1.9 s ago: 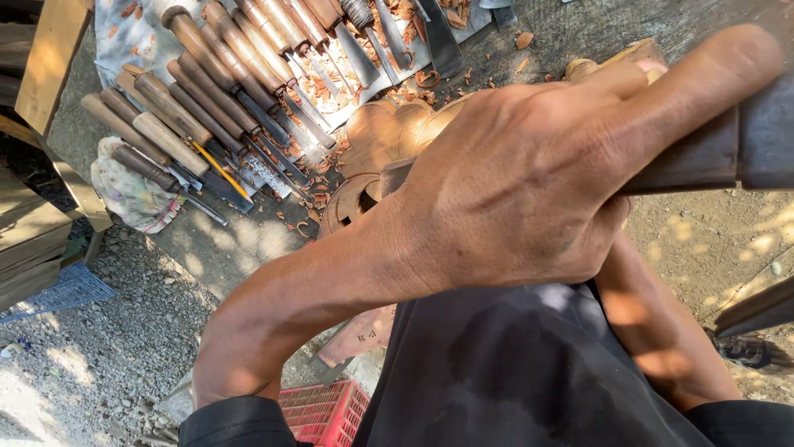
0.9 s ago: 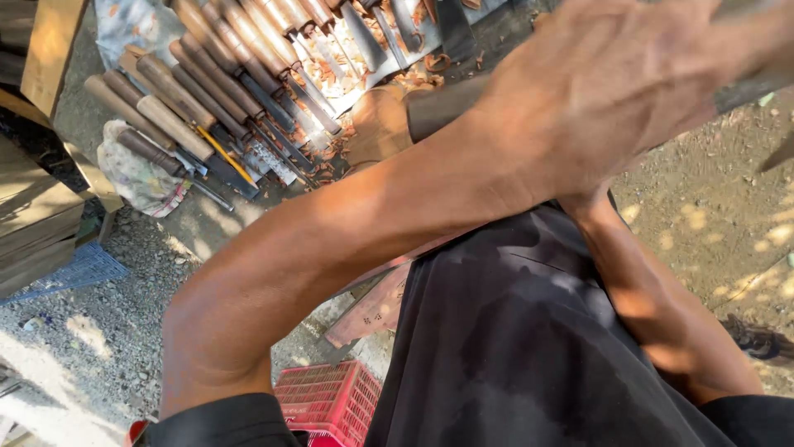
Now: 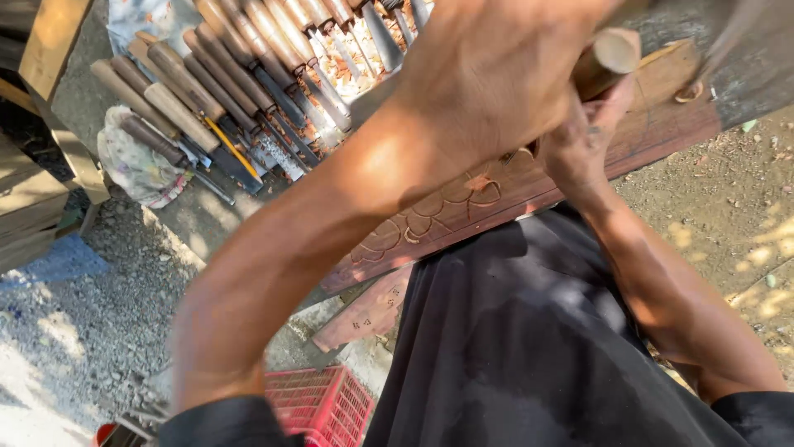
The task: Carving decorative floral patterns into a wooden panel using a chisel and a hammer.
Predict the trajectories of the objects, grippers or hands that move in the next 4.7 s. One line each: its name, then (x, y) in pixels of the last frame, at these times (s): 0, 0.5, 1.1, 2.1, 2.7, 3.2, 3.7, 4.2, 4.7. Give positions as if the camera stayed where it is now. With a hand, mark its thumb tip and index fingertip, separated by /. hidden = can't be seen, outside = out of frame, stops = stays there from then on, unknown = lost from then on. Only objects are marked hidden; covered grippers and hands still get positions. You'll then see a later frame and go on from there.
claw hammer with dark wooden handle: (627, 19) (484, 92) (414, 123) (349, 184) (324, 232) (329, 283) (261, 278) (241, 253) (261, 200)
chisel with light wooden handle: (589, 81) (501, 127) (453, 143) (426, 156) (414, 211) (394, 224) (359, 171) (380, 154) (379, 154)
left hand: (560, 69)/outside (439, 112)/(510, 21) (372, 126)/(384, 53) (344, 188)/(322, 133) (325, 237)/(286, 210) (348, 281)/(329, 269) (295, 277)/(279, 270) (288, 261)/(212, 209) (303, 201)/(245, 157)
right hand: (555, 77)/(574, 55) (487, 93)/(500, 70) (445, 115)/(433, 81) (403, 174)/(388, 149) (414, 229)/(367, 195) (383, 244)/(362, 211) (329, 186)/(314, 139) (345, 157)/(347, 108) (353, 163)/(350, 119)

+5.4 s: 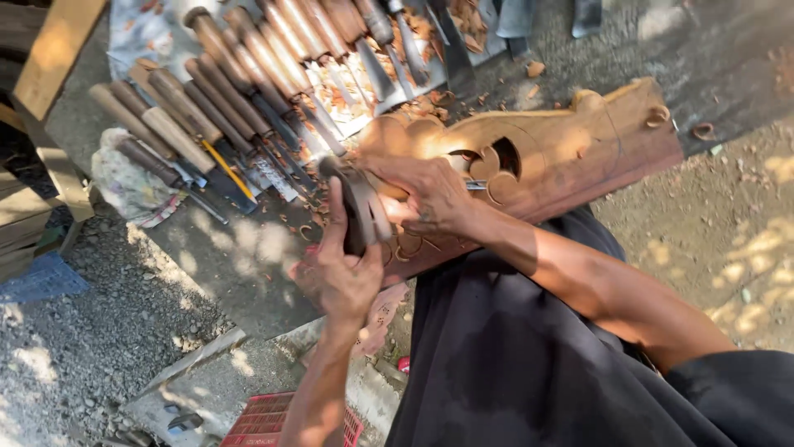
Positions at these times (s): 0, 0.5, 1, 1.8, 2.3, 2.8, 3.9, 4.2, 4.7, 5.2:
claw hammer with dark wooden handle: (360, 223) (361, 233) (350, 258) (452, 339) (453, 343) (334, 217) (267, 161) (341, 104) (354, 91) (366, 79)
chisel with light wooden handle: (416, 184) (413, 186) (402, 201) (555, 137) (427, 50) (366, 91) (378, 92) (403, 86) (386, 73) (426, 89)
left hand: (352, 233)/(317, 198) (361, 232)/(314, 198) (366, 260)/(320, 226) (486, 324)/(461, 320) (476, 302)/(460, 310) (367, 214)/(343, 210) (280, 148)/(264, 139) (345, 137)/(312, 103) (295, 113)/(289, 112) (382, 124)/(347, 83)
right hand: (383, 205)/(360, 154) (379, 209)/(365, 169) (380, 233)/(377, 217) (501, 220)/(485, 183) (384, 63)/(375, 46) (330, 110)/(353, 108) (353, 125)/(365, 116) (355, 103)/(354, 97) (357, 87)/(367, 87) (378, 85)/(367, 58)

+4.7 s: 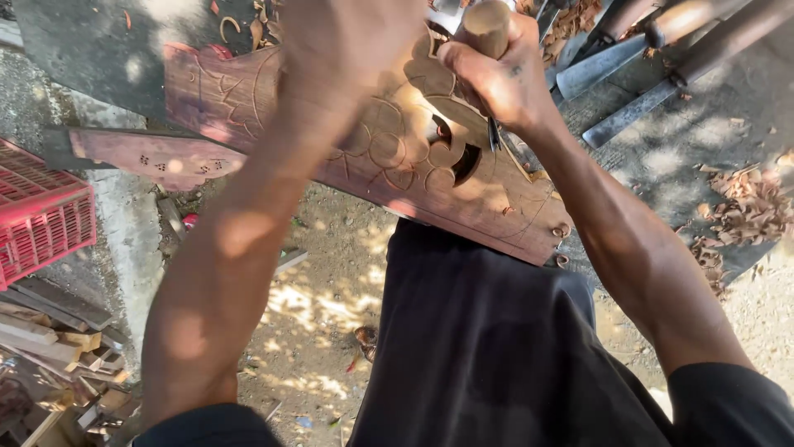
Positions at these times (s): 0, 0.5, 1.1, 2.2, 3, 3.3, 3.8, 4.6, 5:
claw hammer with dark wooden handle: (448, 53) (463, 46) (505, 74) (551, 98) (661, 34) (484, 155) (308, 250) (292, 215) (408, 201)
chisel with light wooden handle: (489, 72) (497, 116) (507, 130) (547, 145) (585, 210) (601, 237) (426, 277) (479, 194) (475, 188)
left hand: (378, 10)/(374, 4) (435, 100)/(445, 28) (462, 107)/(475, 60) (527, 114)/(535, 67) (592, 107)/(630, 27) (464, 206)/(460, 160) (340, 257)/(331, 240) (337, 246)/(323, 214) (411, 210)/(408, 174)
right hand: (454, 55)/(459, 60) (468, 65)/(483, 29) (502, 76)/(503, 70) (537, 101)/(533, 116) (563, 123)/(559, 137) (595, 188)/(606, 195) (391, 259)/(398, 230) (448, 176)/(485, 143) (455, 180)/(483, 148)

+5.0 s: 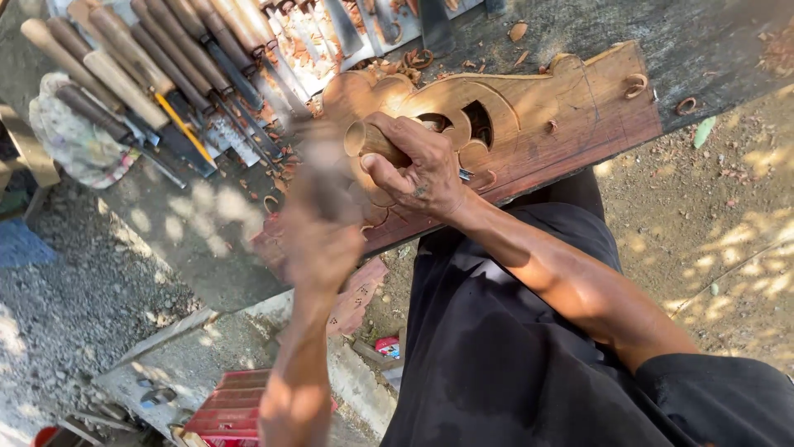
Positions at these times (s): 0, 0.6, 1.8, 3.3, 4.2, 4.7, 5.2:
claw hammer with dark wooden handle: (325, 199) (278, 211) (345, 275) (391, 283) (418, 314) (450, 306) (456, 289)
chisel with light wooden handle: (397, 151) (403, 151) (416, 181) (423, 210) (431, 210) (440, 220) (442, 220)
left hand: (336, 203)/(306, 181) (351, 197)/(327, 172) (355, 262)/(349, 253) (404, 287)/(394, 290) (437, 294)/(430, 299) (448, 291)/(447, 307) (448, 281)/(448, 290)
right hand: (376, 159)/(375, 121) (380, 161)/(374, 134) (386, 200)/(394, 189) (405, 236)/(409, 232) (419, 250)/(427, 244) (425, 251)/(441, 242) (437, 253)/(451, 231)

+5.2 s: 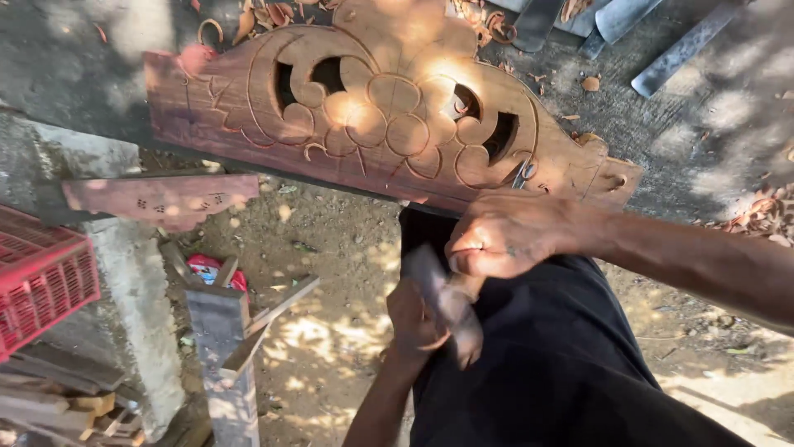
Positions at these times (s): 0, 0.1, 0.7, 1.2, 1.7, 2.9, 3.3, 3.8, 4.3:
claw hammer with dark wooden handle: (437, 304) (415, 284) (297, 160) (309, 197) (446, 269) hidden hidden hidden (477, 97)
chisel with light wooden handle: (488, 242) (501, 258) (432, 285) (614, 200) (539, 71) (526, 55) (521, 69) (512, 74) (516, 122)
left hand: (433, 292)/(428, 301) (416, 292)/(406, 288) (313, 187)/(310, 166) (337, 209)/(324, 193) (478, 278)/(416, 229) (492, 61)/(472, 48) (517, 71)/(476, 52) (501, 99)/(483, 44) (455, 145)/(450, 60)
right hand: (466, 272)/(486, 256) (478, 293)/(501, 279) (391, 286)/(413, 250) (604, 208)/(597, 188) (492, 58)/(509, 71) (494, 30)/(509, 13) (489, 41)/(512, 9) (460, 61)/(479, 71) (459, 119)/(460, 94)

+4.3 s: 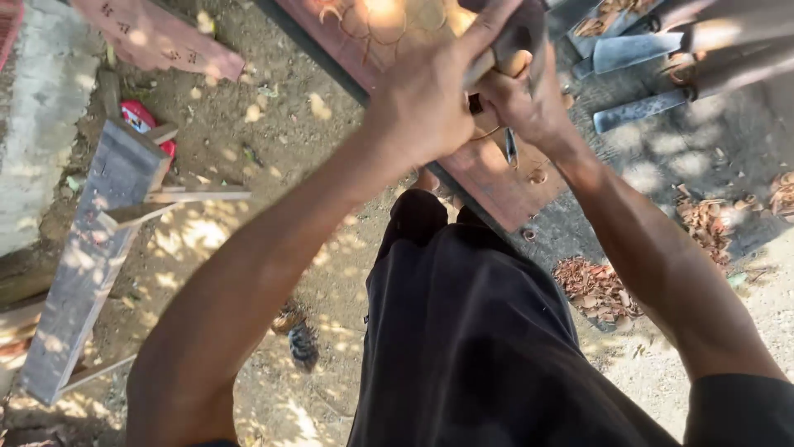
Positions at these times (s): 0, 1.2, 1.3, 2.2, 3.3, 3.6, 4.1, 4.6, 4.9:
claw hammer with dark wooden handle: (496, 56) (563, 83) (560, 85) (666, 67) (545, 56) (467, 61) (481, 60) (419, 140) (397, 153)
chisel with light wooden handle: (514, 99) (604, 103) (599, 103) (617, 124) (554, 118) (546, 85) (519, 110) (470, 127) (469, 137)
left hand: (456, 90)/(492, 8) (531, 119)/outside (543, 115)/outside (675, 99)/(718, 65) (520, 81)/outside (460, 87)/outside (438, 112)/(490, 38) (416, 159)/(406, 82) (406, 168)/(388, 98)
right hand: (471, 69)/(483, 48) (570, 63)/(577, 85) (567, 65)/(573, 83) (620, 86)/(634, 94) (508, 87)/(518, 87) (489, 75)/(504, 75) (479, 83)/(481, 85) (440, 140)/(465, 136) (427, 157)/(425, 141)

